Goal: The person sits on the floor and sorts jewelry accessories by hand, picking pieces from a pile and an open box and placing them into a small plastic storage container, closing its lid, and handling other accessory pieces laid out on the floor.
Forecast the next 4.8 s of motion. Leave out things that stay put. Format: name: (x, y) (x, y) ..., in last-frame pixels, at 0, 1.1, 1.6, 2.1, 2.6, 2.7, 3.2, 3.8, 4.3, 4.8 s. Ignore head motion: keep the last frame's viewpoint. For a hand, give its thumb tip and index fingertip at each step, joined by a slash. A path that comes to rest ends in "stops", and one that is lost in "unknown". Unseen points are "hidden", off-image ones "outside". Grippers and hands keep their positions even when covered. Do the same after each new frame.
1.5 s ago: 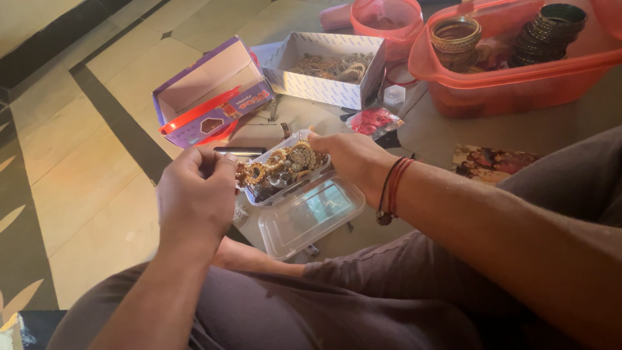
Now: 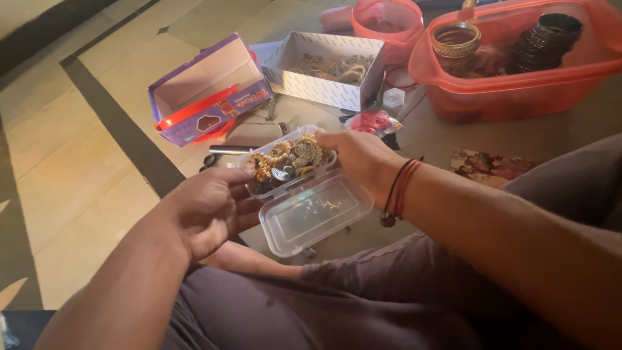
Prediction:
clear plastic jewelry container with hinged lid: (301, 187) (292, 152) (302, 154) (275, 135) (278, 142) (281, 144) (302, 149) (278, 145) (276, 147) (292, 155)
left hand: (254, 165)/(271, 170) (244, 140)/(268, 130) (259, 142)/(284, 133) (225, 134)/(243, 124) (233, 136)/(253, 126) (238, 134)/(260, 122) (257, 134)/(281, 130) (231, 135)/(248, 121) (229, 136)/(247, 121) (255, 136)/(276, 126)
right hand: (317, 132)/(314, 156) (395, 148)/(378, 147) (394, 119)/(385, 118) (363, 192)/(371, 180) (365, 142)/(366, 147) (347, 114)/(350, 122) (292, 67)/(279, 74) (356, 186)/(354, 175) (365, 161)/(359, 155) (376, 145)/(367, 141)

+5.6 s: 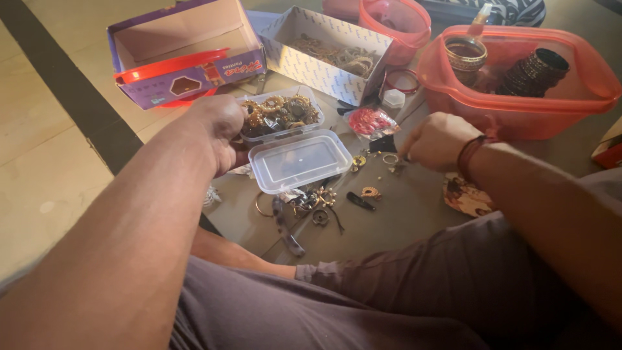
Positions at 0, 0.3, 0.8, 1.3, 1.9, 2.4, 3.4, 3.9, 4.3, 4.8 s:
clear plastic jewelry container with hinged lid: (290, 137) (291, 137) (311, 141) (312, 141) (312, 142) (281, 123) (279, 124) (278, 122) (278, 121) (288, 123)
silver ring: (390, 158) (399, 133) (300, 120) (311, 121) (309, 121) (274, 105) (272, 107) (270, 105) (272, 104) (282, 103)
round yellow-gold earring: (359, 161) (359, 161) hidden hidden hidden (356, 163) (368, 142) (367, 157) (366, 168) (366, 168)
left hand: (251, 113)/(273, 105) (254, 110)/(277, 103) (270, 112)/(291, 111) (269, 107)/(291, 113) (270, 112)/(290, 110) (224, 93)/(238, 85) (226, 104)/(236, 91) (223, 100)/(236, 90) (225, 103)/(241, 93) (243, 97)/(268, 92)
right hand: (412, 158)/(403, 157) (411, 134)/(400, 130) (329, 95)/(318, 89) (335, 87)/(335, 83) (350, 90)/(331, 93) (361, 157)/(362, 149) (373, 142)/(366, 141) (343, 156)/(345, 149) (346, 114)/(347, 111) (342, 120)/(344, 116)

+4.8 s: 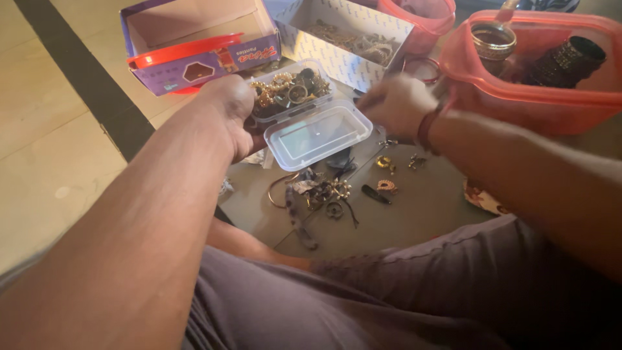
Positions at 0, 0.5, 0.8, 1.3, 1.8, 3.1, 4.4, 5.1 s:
clear plastic jewelry container with hinged lid: (304, 114) (307, 114) (319, 123) (317, 123) (309, 121) (314, 126) (325, 134) (320, 129)
silver ring: (298, 93) (302, 95) (318, 104) (313, 103) (305, 102) (311, 108) (326, 115) (319, 111)
small dark metal earring: (413, 161) (413, 161) (413, 161) (413, 161) (414, 162) (395, 98) hidden hidden
left hand: (259, 86)/(285, 81) (259, 90)/(281, 85) (285, 92)/(314, 94) (283, 94)/(312, 92) (269, 91)/(297, 88) (279, 97)/(307, 94) (285, 101)/(308, 101) (278, 99)/(302, 104)
right hand: (359, 112)/(361, 108) (383, 103)/(370, 103) (344, 62)/(343, 53) (420, 93)/(406, 91) (427, 163)/(423, 155) (404, 104)/(401, 106) (426, 80)/(419, 88) (404, 157)/(407, 154)

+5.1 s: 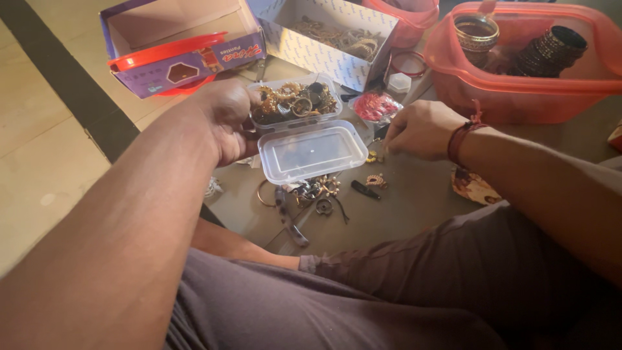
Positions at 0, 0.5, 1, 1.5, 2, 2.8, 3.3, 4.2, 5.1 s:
clear plastic jewelry container with hinged lid: (304, 125) (276, 106) (275, 105) (278, 106) (281, 107) (308, 124) (309, 125) (307, 127) (309, 130)
silver ring: (302, 107) (269, 88) (268, 87) (272, 88) (273, 90) (306, 102) (310, 105) (307, 107) (310, 110)
small metal stud earring: (406, 150) (406, 150) (406, 150) (406, 150) (406, 150) (406, 150) (406, 150) (402, 154) (332, 71)
left hand: (260, 97)/(285, 101) (222, 88)/(237, 77) (220, 85)/(233, 78) (227, 87)/(237, 77) (230, 88)/(249, 78) (266, 91)/(293, 96) (268, 89)/(288, 93) stops
right hand: (389, 151)/(393, 147) (355, 153)/(347, 144) (407, 128)/(402, 121) (381, 143)/(382, 136) (408, 111)/(404, 114) (341, 72)/(338, 65) (383, 78)/(375, 75) (406, 157)/(418, 153) (345, 63)/(340, 62)

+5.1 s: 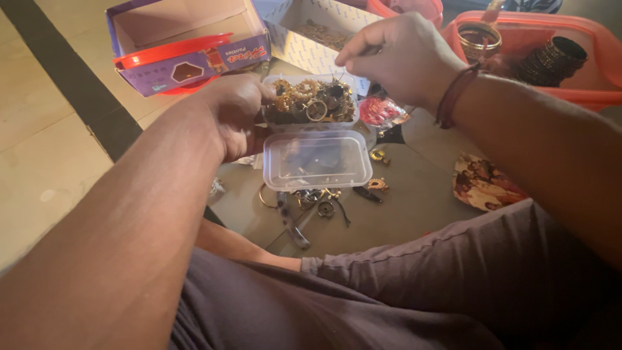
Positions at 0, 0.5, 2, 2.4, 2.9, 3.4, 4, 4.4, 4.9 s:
clear plastic jewelry container with hinged lid: (314, 131) (301, 123) (312, 130) (306, 120) stops
silver ring: (316, 111) (300, 103) (314, 109) (307, 101) (299, 100) (300, 102) stops
round yellow-gold earring: (377, 155) (377, 155) (377, 155) (377, 155) (377, 155) (377, 155) (377, 155) (377, 155) (384, 120)
left hand: (275, 90)/(294, 97) (262, 91)/(290, 88) (278, 91)/(299, 97) (266, 86)/(293, 89) (255, 85)/(281, 86) (257, 88)/(284, 86) (271, 89)/(296, 84) stops
right hand: (352, 66)/(348, 64) (396, 141)/(397, 132) (349, 72)/(344, 70) (398, 114)/(387, 103) (378, 137)/(378, 129) (380, 128)/(384, 130) (339, 61)/(338, 63) (394, 131)/(384, 120) (406, 147)/(394, 133)

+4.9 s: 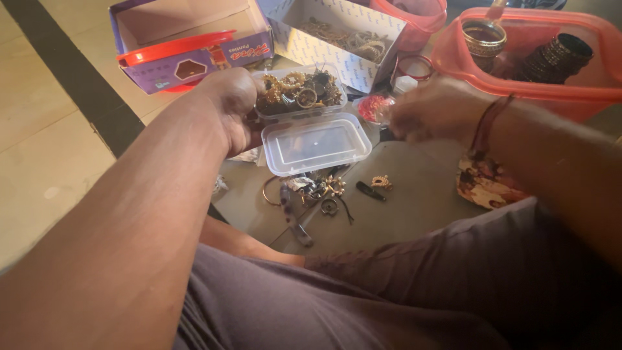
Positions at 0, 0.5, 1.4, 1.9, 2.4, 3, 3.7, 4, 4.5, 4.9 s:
clear plastic jewelry container with hinged lid: (308, 116) (318, 119) (319, 125) (331, 130) (333, 135) (311, 116) (311, 109) (311, 107) (306, 111) (304, 111)
silver ring: (307, 98) (316, 101) (321, 106) (334, 109) (334, 115) (323, 103) (310, 89) stops
round yellow-gold earring: (387, 119) (298, 86) (306, 96) hidden hidden hidden hidden hidden hidden hidden
black hair clip: (370, 192) (370, 192) (370, 192) (370, 192) (370, 192) (370, 192) (370, 192) (381, 192) (400, 133) (402, 134)
rose-gold pendant earring: (380, 182) (380, 182) (380, 182) (380, 182) (380, 182) (380, 182) (384, 181) (391, 180) (396, 136) (396, 125)
left hand: (270, 86)/(298, 83) (286, 88)/(297, 87) (283, 90)/(308, 94) (299, 78)/(323, 93) (325, 107)/(328, 111) (300, 85)/(311, 85) (288, 69)/(309, 80) (290, 72)/(310, 83) (276, 55)/(314, 67) (271, 55)/(308, 69)
right hand: (409, 146)/(397, 131) (315, 79)/(306, 77) (329, 75)/(332, 70) (332, 83)/(329, 92) (332, 91)/(329, 99) (365, 103)/(365, 105) (390, 180)/(371, 179) (399, 186)/(389, 180) (405, 132)/(398, 140) (406, 141)/(390, 141)

